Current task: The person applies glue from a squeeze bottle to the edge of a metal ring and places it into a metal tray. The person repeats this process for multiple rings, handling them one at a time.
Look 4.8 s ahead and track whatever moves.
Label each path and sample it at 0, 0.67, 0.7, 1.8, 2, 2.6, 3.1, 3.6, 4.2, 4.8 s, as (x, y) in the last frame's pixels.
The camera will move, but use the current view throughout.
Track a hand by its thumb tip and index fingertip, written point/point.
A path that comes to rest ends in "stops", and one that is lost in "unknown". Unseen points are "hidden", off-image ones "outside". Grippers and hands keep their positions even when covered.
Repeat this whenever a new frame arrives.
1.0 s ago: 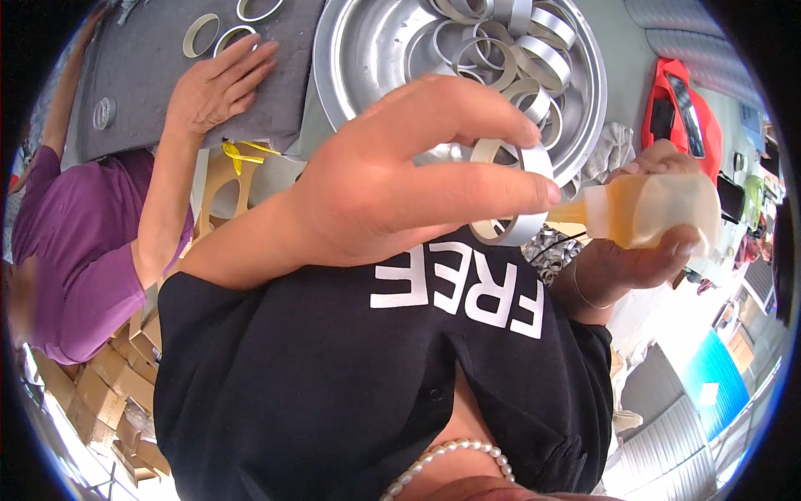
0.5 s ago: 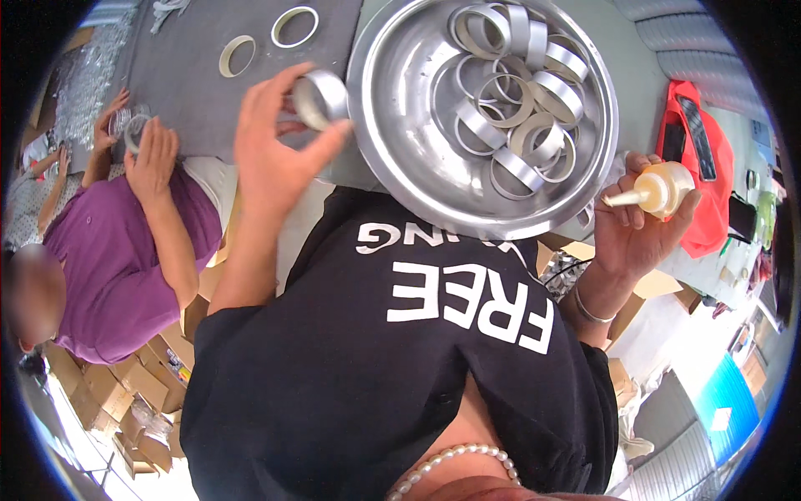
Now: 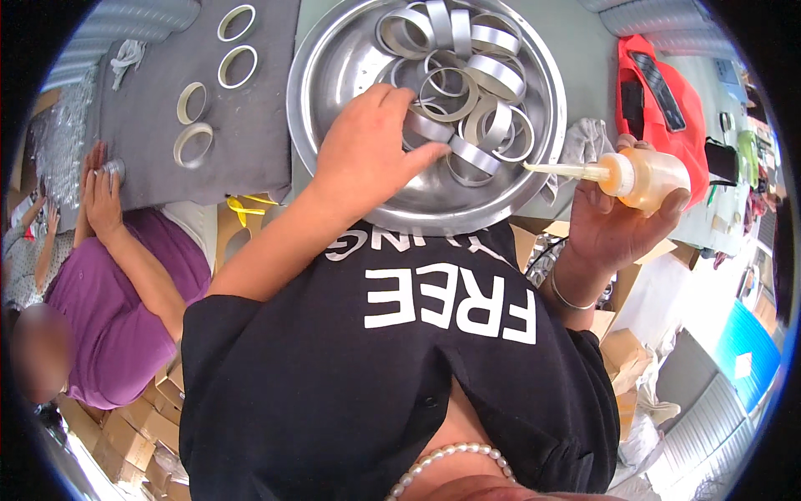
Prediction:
glue squeeze bottle: (638, 178) (625, 172) (625, 172) (564, 273) (586, 259) (607, 182) (619, 148) (630, 168) (560, 273) (579, 259)
silver metal ring: (427, 127) (416, 141) (416, 141) (445, 182) (460, 193) (472, 220) (203, 109) (191, 123) stops
silver metal ring: hidden hidden hidden hidden hidden hidden (421, 130) (427, 127) (438, 183) (452, 185)
left hand: (434, 148)/(411, 93) (413, 157)/(408, 109) (414, 157)/(408, 107) (440, 229)/(445, 127) (432, 248)/(456, 128) (450, 228)/(490, 218) (236, 112)/(196, 82) (429, 155)/(418, 110) (404, 144)/(453, 171) (441, 233)/(460, 131)
right hand: (692, 203)/(641, 146) (678, 193)/(630, 137) (678, 198)/(630, 138) (520, 339)/(613, 250) (561, 345)/(618, 220) (659, 175)/(594, 136) (661, 149)/(606, 122) (678, 181)/(622, 135) (523, 347)/(612, 253) (541, 311)/(616, 218)

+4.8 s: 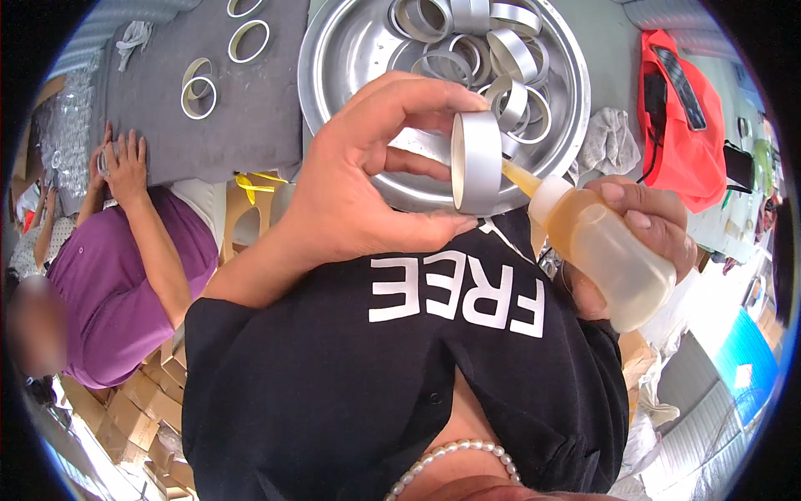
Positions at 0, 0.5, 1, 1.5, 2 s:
glue squeeze bottle: (603, 250) (626, 172) (643, 144) (652, 157) (650, 156)
silver metal ring: (477, 163) (491, 194) (229, 81) (220, 36) (220, 36)
silver metal ring: (439, 74) (439, 74) (439, 74) (442, 79) (406, 119)
left hand: (461, 214)/(485, 107) (461, 200)/(510, 196) (253, 89)/(210, 53) (447, 112)/(444, 49) (399, 147)/(408, 90)
right hand: (561, 302)/(644, 211) (665, 178)/(618, 126) (684, 154)/(635, 122) (693, 166)/(642, 127) (697, 181)/(642, 125)

